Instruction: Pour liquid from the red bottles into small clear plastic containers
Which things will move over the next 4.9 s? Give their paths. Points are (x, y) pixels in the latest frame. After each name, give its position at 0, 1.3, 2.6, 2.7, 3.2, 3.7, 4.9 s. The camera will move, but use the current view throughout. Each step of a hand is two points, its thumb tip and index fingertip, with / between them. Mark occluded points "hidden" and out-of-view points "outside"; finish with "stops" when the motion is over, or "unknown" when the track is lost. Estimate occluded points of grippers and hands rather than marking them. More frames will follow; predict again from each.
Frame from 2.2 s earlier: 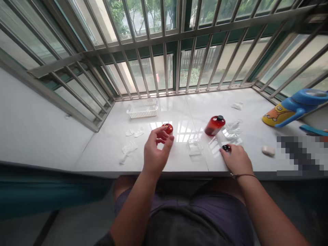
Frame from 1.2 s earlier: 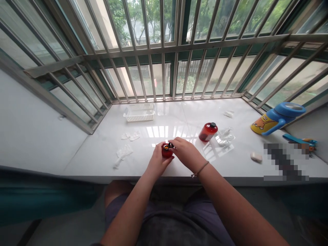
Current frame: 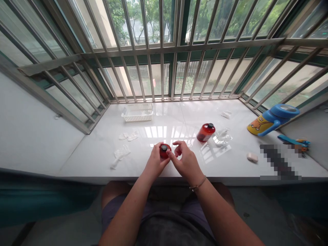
small red bottle with white label: (165, 152) (164, 150) (188, 118) stops
black bottle cap: (164, 147) (164, 146) (190, 110) stops
clear square container: (187, 153) (187, 153) (187, 153) (187, 153) (187, 153) (173, 152) (171, 157)
left hand: (169, 157)/(163, 144) (169, 155)/(162, 142) (178, 140)/(178, 145) (179, 149)/(178, 149) (136, 156)/(133, 150) (117, 162)/(115, 162) (161, 157)/(171, 148)
right hand: (169, 152)/(172, 145) (175, 158)/(178, 149) (203, 169)/(204, 160) (196, 167)/(199, 154) (182, 168)/(181, 157) (173, 156)/(179, 143) (166, 162)/(168, 149)

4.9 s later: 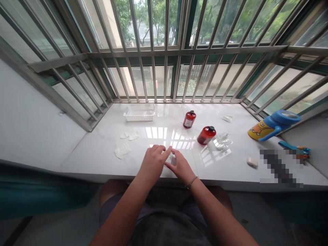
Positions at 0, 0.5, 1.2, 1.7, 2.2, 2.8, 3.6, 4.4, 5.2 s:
clear square container: (172, 158) (171, 157) (172, 159) (171, 159) (170, 161) (170, 162) (168, 162) (178, 158) (199, 154)
small translucent stopper cap: hidden hidden hidden hidden hidden (169, 158) (168, 159) (177, 156) hidden
left hand: (162, 157)/(171, 148) (165, 182)/(169, 172) (108, 166)/(108, 166) (120, 161)/(121, 162) (172, 170)/(167, 151) (170, 166)/(169, 153) (171, 167)/(169, 153) (172, 169)/(167, 149) (160, 169)/(158, 174)
right hand: (166, 163)/(169, 150) (172, 162)/(171, 148) (173, 160)/(172, 151) (172, 158)/(171, 152) (171, 157)/(171, 153) (173, 166)/(178, 153) (175, 167)/(179, 153) (173, 164)/(175, 152) (206, 131)/(209, 124)

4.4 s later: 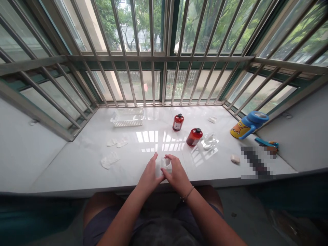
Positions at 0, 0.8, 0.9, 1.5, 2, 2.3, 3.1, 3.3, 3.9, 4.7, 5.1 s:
large red bottle with label: (194, 137) (192, 138) (191, 138) (151, 152) (149, 152) (147, 153) (139, 163) (139, 164) (140, 162) (138, 160) (137, 158)
black bottle cap: (198, 131) (198, 131) (198, 131) (198, 131) (148, 146) (147, 149) (139, 159) (138, 160) (139, 158) (137, 155) (135, 153)
clear square container: (166, 165) (186, 160) (188, 160) (211, 155) (211, 155) (211, 155) (204, 141) (199, 134) (198, 134) (197, 133) (201, 131)
clear square container: (208, 142) (208, 142) (208, 142) (208, 142) (202, 142) (177, 144) (170, 147) stops
left hand: (164, 174)/(157, 154) (150, 176)/(149, 182) (150, 176)/(148, 182) (151, 162)/(136, 144) (156, 156)/(148, 144) (154, 158)/(147, 147) (146, 167)/(137, 156) (146, 167)/(137, 156) (147, 166)/(138, 155) (144, 164)/(135, 152) (144, 164)/(129, 151)
right hand: (164, 169)/(165, 156) (193, 134)/(196, 126) (192, 132)/(195, 126) (173, 134)/(174, 129) (198, 132)/(202, 135) (173, 141)/(174, 139) (204, 145)/(209, 133) (200, 136)/(206, 123) (175, 128)/(174, 118) (197, 138)/(194, 135) (184, 143)/(183, 135)

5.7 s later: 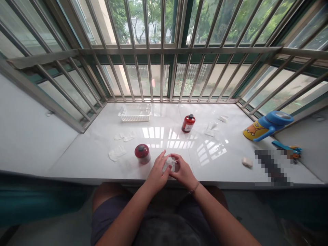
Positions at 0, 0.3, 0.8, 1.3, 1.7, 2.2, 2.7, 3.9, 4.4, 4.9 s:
small translucent stopper cap: (170, 161) (170, 161) (169, 161) (169, 161) (168, 161) (168, 161) (164, 155) (163, 154) (165, 158) (124, 145)
left hand: (170, 166)/(171, 156) (169, 164)/(173, 156) (170, 164)/(171, 161) (173, 172)/(166, 161) (172, 171)/(164, 157) (170, 166)/(170, 159) (166, 159)/(166, 153) (166, 160)/(166, 153) (168, 162)/(167, 155) (126, 150)/(123, 140)

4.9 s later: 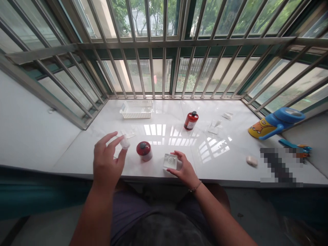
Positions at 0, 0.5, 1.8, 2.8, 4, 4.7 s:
large red bottle with label: (145, 151) (145, 151) (145, 151) (145, 151) (152, 148) (153, 148)
black bottle cap: (143, 146) (143, 146) (143, 146) (143, 146) (150, 144) (152, 142)
left hand: (127, 147)/(124, 137) (125, 150)/(126, 147) (134, 158)/(134, 151) (146, 150)/(146, 139) (158, 151)/(152, 140) (158, 150)/(152, 142)

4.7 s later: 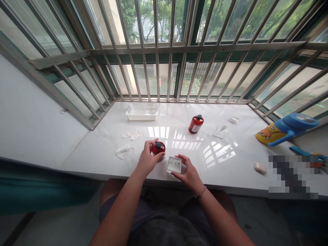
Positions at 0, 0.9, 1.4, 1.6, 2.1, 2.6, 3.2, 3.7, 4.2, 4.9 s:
large red bottle with label: (158, 150) (159, 152) (159, 152) (159, 152) (161, 150) (160, 160) (160, 162) (158, 171) (162, 173) (166, 174)
black bottle cap: (158, 144) (144, 142) (139, 154) (139, 155) (137, 158) stops
clear square container: (174, 165) (174, 165) (174, 165) (174, 165) (174, 165) (178, 165) (181, 163) (182, 169) (181, 172) (184, 171)
left hand: (163, 153)/(157, 144) (146, 144)/(146, 139) (144, 159)/(145, 156) (148, 156)/(147, 150) (168, 154)/(161, 142) (166, 163)/(160, 151) (167, 169)/(157, 153) (161, 179)/(162, 157) (165, 184)/(167, 163) (170, 184)/(171, 161)
right hand: (172, 172)/(178, 156) (173, 172)/(178, 156) (173, 172)/(178, 156) (172, 172)/(178, 156) (172, 173)/(177, 158) (183, 172)/(187, 152) (177, 169)/(184, 157) (180, 177)/(183, 159) (180, 179)/(179, 162) (188, 177)/(180, 157)

